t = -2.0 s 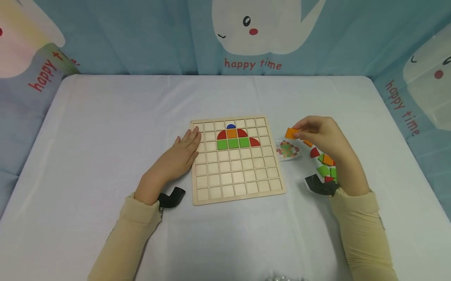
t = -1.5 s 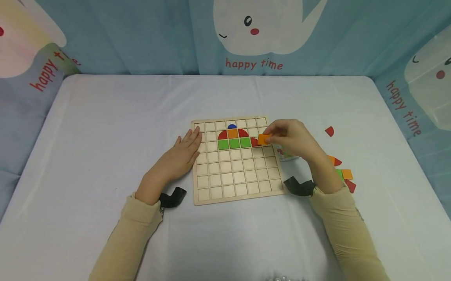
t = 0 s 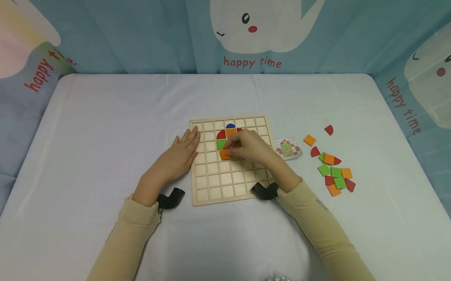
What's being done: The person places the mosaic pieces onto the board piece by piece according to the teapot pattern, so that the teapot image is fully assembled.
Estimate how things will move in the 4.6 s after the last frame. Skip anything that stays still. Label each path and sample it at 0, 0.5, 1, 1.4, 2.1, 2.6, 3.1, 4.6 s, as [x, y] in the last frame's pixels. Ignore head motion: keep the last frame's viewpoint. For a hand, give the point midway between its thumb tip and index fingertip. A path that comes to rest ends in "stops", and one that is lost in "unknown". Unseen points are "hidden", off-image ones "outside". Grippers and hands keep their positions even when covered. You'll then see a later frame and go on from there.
right hand: [220, 152] [220, 153] [220, 153] [220, 152] [223, 150] [247, 139] [283, 136] [339, 170]

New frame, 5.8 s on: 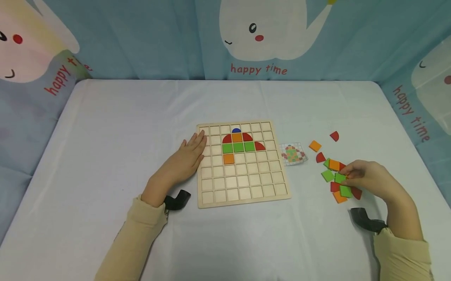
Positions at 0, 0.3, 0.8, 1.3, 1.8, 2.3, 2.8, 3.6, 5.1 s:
green square tile: [340, 178] [341, 177] [343, 170] [346, 163] [337, 154] [316, 145] [298, 143] [275, 143] [245, 152]
right hand: [339, 180] [338, 178] [342, 169] [348, 163] [338, 153] [317, 144] [299, 141] [274, 141] [243, 150]

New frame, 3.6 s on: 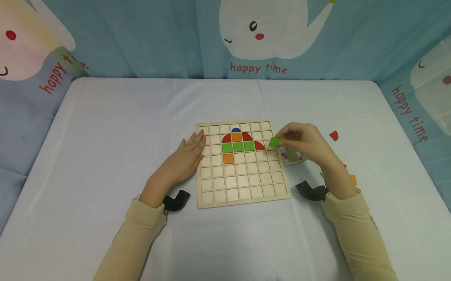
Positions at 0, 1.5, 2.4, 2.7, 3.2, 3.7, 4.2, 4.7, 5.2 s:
green square tile: [275, 143] [245, 152] [242, 158] stops
right hand: [274, 141] [243, 150] [239, 156] [239, 154] [238, 154] [240, 155] [261, 150] [285, 144] [303, 140]

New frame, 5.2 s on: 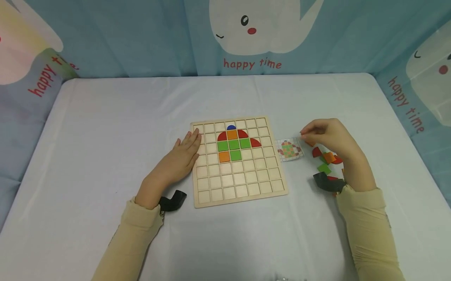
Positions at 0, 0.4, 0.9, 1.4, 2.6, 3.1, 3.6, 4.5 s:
orange square tile: [310, 142] [310, 142] [310, 140] [311, 140] [310, 139] [310, 137] [307, 135] [293, 138]
right hand: [299, 136] [307, 136] [311, 138] [307, 141] [308, 139] [306, 138] [304, 136] [288, 138]

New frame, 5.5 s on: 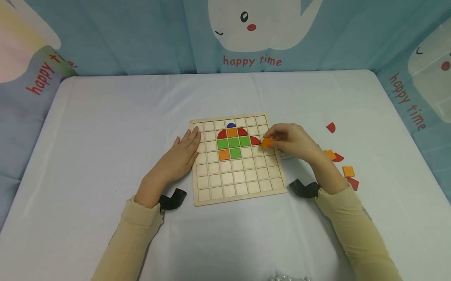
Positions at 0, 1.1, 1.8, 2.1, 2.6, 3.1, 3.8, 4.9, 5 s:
orange square tile: [268, 142] [249, 150] stops
right hand: [264, 142] [246, 148] [246, 148] [245, 148] [245, 148] [248, 147] [298, 143] [325, 156] [324, 157]

